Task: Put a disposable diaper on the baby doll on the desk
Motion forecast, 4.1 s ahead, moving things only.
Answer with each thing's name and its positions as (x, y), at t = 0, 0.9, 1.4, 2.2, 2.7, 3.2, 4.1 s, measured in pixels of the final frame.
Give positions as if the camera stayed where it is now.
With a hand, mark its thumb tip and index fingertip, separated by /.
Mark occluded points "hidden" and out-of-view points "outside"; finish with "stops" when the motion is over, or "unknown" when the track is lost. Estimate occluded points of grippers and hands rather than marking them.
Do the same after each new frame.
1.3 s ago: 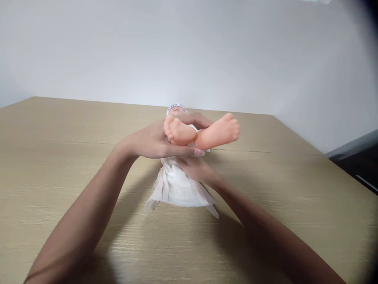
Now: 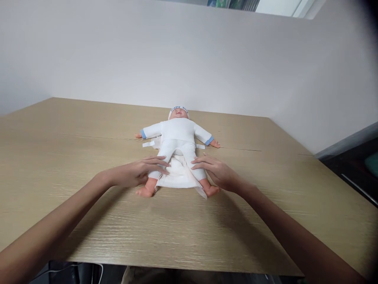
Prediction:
white disposable diaper: (178, 172) (181, 144) (179, 143) (177, 160) (177, 166) stops
left hand: (150, 176)/(169, 175) (173, 131)/(171, 133) (174, 124)/(169, 133) (166, 135)/(163, 146) (201, 153)/(197, 149) (200, 162)/(197, 150) (202, 154)/(197, 137)
right hand: (204, 170)/(191, 171) (195, 134)/(190, 139) (188, 131)/(185, 133) (200, 150)/(199, 151) (203, 161)/(207, 163) (204, 156)/(212, 164) (201, 145)/(192, 149)

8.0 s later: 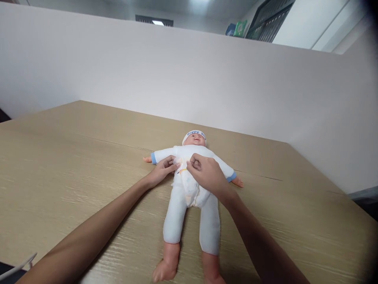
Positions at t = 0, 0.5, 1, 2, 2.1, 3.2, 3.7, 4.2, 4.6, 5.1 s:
baby doll in white outfit: (191, 163) (191, 163) (191, 163) (191, 163) (191, 163) (191, 163) (191, 163) (194, 163) (195, 165) outside
white disposable diaper: (190, 185) (190, 184) (193, 185) (193, 184) (193, 184) (192, 185) (193, 185) (193, 185) (195, 189) outside
left hand: (182, 163)/(179, 165) (182, 163)/(176, 160) (186, 213)/(179, 209) (186, 197)/(176, 190) (185, 197)/(174, 187) (182, 190)/(176, 187) (167, 182)/(171, 184) (168, 154)/(163, 147) (180, 159)/(178, 162) unknown
right hand: (190, 163)/(196, 169) (196, 165)/(200, 164) (207, 225)/(204, 226) (202, 201)/(211, 196) (203, 201)/(214, 196) (205, 198)/(208, 199) (220, 201)/(215, 189) (225, 169)/(224, 162) (220, 171)/(213, 164) outside

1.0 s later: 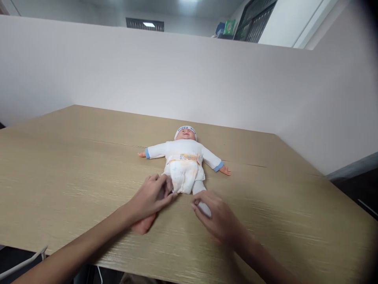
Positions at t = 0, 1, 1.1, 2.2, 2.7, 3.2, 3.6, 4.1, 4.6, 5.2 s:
baby doll in white outfit: (184, 155) (184, 155) (184, 155) (184, 155) (184, 155) (185, 156) (185, 156) outside outside outside
white disposable diaper: (184, 174) (184, 173) (184, 173) (183, 174) (184, 174) (184, 174) (186, 178) (190, 256) outside outside
left hand: (177, 197)/(171, 195) (176, 184)/(168, 178) (176, 184)/(166, 176) (173, 178)/(168, 177) (159, 172)/(164, 174) (161, 149)/(157, 143) (171, 151)/(170, 155) unknown
right hand: (195, 205)/(192, 206) (191, 186)/(199, 182) (192, 186)/(202, 182) (193, 183)/(196, 185) (205, 184)/(202, 175) (213, 159)/(213, 154) (206, 159)/(202, 155) outside/(238, 262) outside outside

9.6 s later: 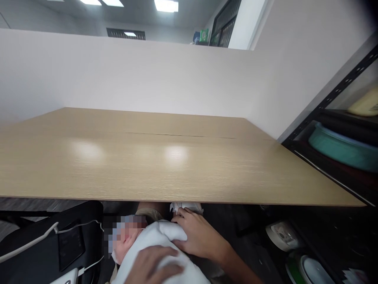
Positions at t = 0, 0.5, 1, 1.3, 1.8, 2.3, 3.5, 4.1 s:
baby doll in white outfit: (159, 260) (155, 265) (180, 238) (181, 191) (179, 178) (173, 153) (171, 128) (170, 128)
right hand: (173, 241)/(170, 225) (178, 251)/(172, 227) (213, 196)/(209, 183) (207, 172)/(208, 169) (217, 182)/(217, 175) (201, 152)/(201, 151) (194, 133)/(195, 127) (196, 134)/(197, 129)

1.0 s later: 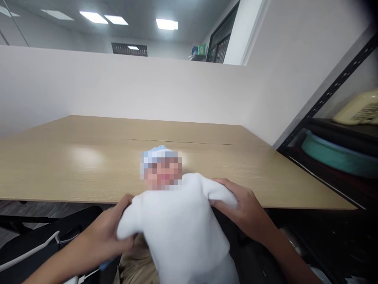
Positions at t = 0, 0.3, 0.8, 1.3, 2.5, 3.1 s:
baby doll in white outfit: (183, 233) (183, 193) (180, 182) (175, 159) (172, 136) (171, 135)
left hand: (134, 224)/(142, 208) (153, 182)/(154, 173) (154, 177)/(148, 172) (155, 154)/(149, 151) (153, 137)/(149, 131) (150, 139)/(147, 132)
right hand: (212, 197)/(208, 186) (207, 177)/(207, 174) (216, 186)/(216, 180) (201, 158)/(201, 158) (194, 140)/(195, 135) (195, 141)/(196, 136)

